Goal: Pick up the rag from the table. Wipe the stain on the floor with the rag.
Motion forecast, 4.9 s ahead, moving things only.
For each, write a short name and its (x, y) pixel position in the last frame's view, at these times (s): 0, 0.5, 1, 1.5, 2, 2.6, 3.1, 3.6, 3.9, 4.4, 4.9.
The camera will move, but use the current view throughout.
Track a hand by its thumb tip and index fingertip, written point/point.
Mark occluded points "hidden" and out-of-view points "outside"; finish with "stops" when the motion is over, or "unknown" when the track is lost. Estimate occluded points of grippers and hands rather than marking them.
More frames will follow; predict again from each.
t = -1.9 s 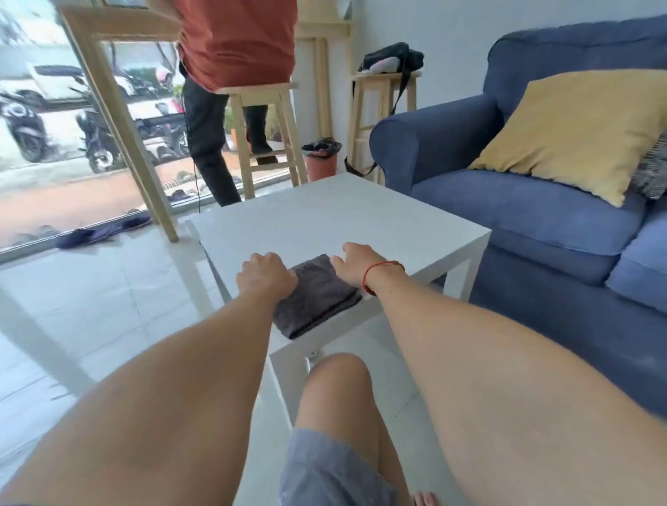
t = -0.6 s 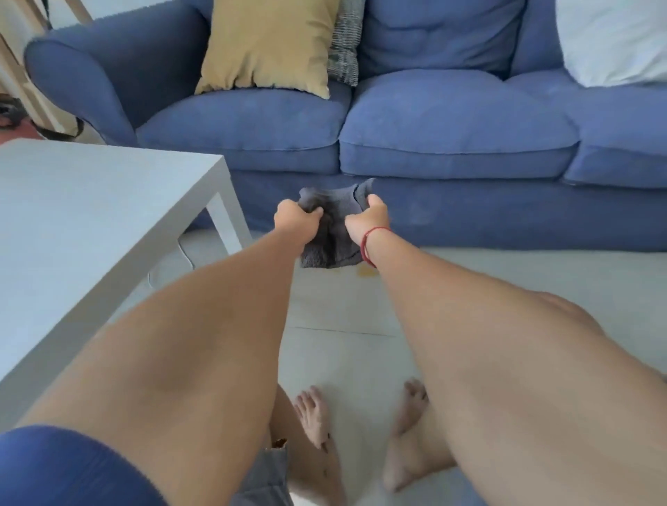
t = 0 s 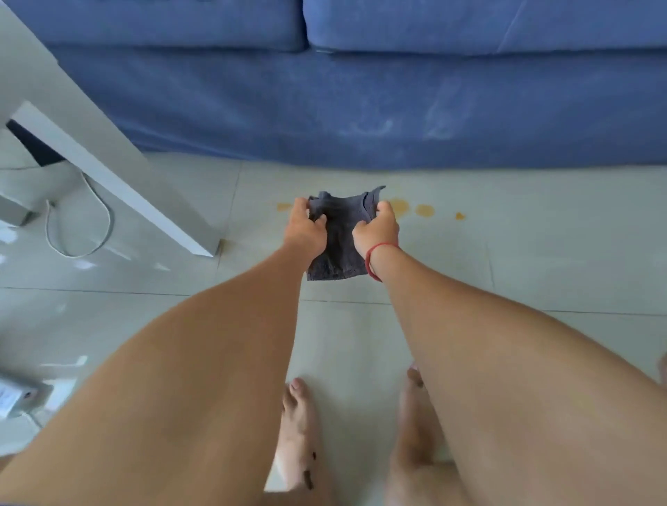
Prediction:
dark gray folded rag: (342, 235) (333, 250) (329, 224) (341, 245) (317, 225) (322, 214) (340, 222) (301, 221) (337, 221) (305, 216) (306, 208)
left hand: (319, 215)/(314, 208) (279, 230)/(262, 217) (273, 228)/(257, 210) (272, 228)/(258, 211) (273, 228)/(259, 210) (257, 231)/(243, 213) stops
right hand: (365, 225)/(369, 209) (310, 251)/(318, 226) (300, 223)/(310, 201) (326, 251)/(324, 232) (292, 229)/(294, 210) (295, 211)/(296, 194) (319, 222)/(320, 207) (284, 225)/(279, 211) (312, 213)/(318, 197) (289, 220)/(285, 209) (281, 210)/(278, 194)

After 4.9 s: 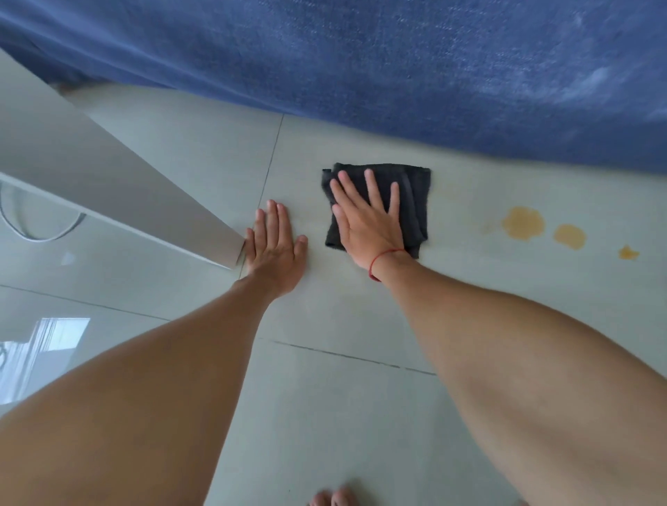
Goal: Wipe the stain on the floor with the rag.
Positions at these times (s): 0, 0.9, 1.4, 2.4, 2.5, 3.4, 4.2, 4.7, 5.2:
dark gray folded rag: (377, 208) (365, 217) (467, 247) (544, 277) (553, 270) (560, 255) (643, 306) (538, 267) (583, 259)
left hand: (298, 234)/(278, 203) (299, 235)/(278, 202) (358, 220)/(339, 182) (413, 229)/(398, 193) (412, 228)/(397, 193) (412, 228)/(398, 191) (464, 241)/(450, 203) (463, 238)/(451, 201) (416, 232)/(401, 196)
right hand: (339, 206)/(337, 178) (327, 215)/(327, 187) (437, 237)/(446, 211) (513, 267)/(509, 242) (521, 252)/(525, 227) (529, 225)/(544, 204) (616, 279)/(631, 259) (506, 259)/(504, 233) (553, 230)/(569, 210)

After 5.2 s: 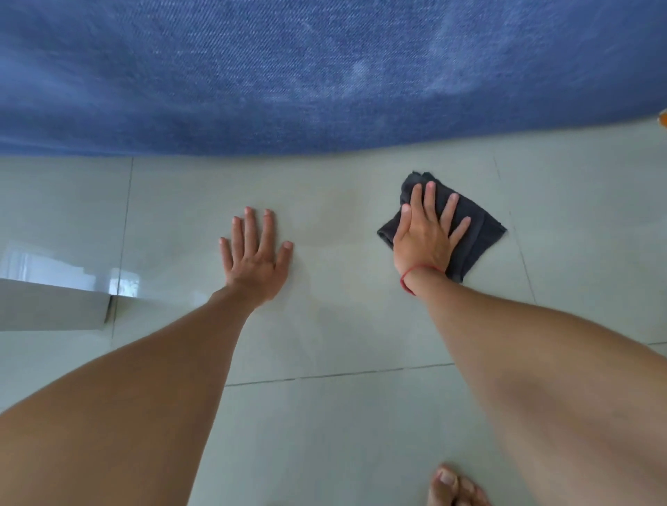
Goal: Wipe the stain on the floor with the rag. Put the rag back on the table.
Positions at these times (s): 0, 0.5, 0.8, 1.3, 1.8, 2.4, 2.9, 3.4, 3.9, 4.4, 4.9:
dark gray folded rag: (441, 226) (368, 244) (461, 202) (347, 245) (376, 228) (346, 255) (224, 262) (347, 236) (301, 265) (308, 266) (314, 342)
left hand: (286, 241)/(266, 209) (286, 236)/(266, 206) (288, 233)/(269, 203) (268, 236)/(254, 204) (217, 265)/(196, 236) (166, 291)/(143, 262) (166, 291)/(143, 261) (166, 292)/(145, 262) (188, 272)/(170, 260) (289, 267)/(264, 260) (287, 350)/(278, 346)
right hand: (407, 207)/(419, 185) (342, 251)/(335, 228) (434, 187)/(443, 167) (314, 246)/(310, 225) (335, 215)/(344, 192) (314, 259)/(316, 232) (181, 286)/(185, 271) (320, 240)/(324, 217) (290, 254)/(302, 226) (317, 254)/(343, 251) (329, 334)/(346, 318)

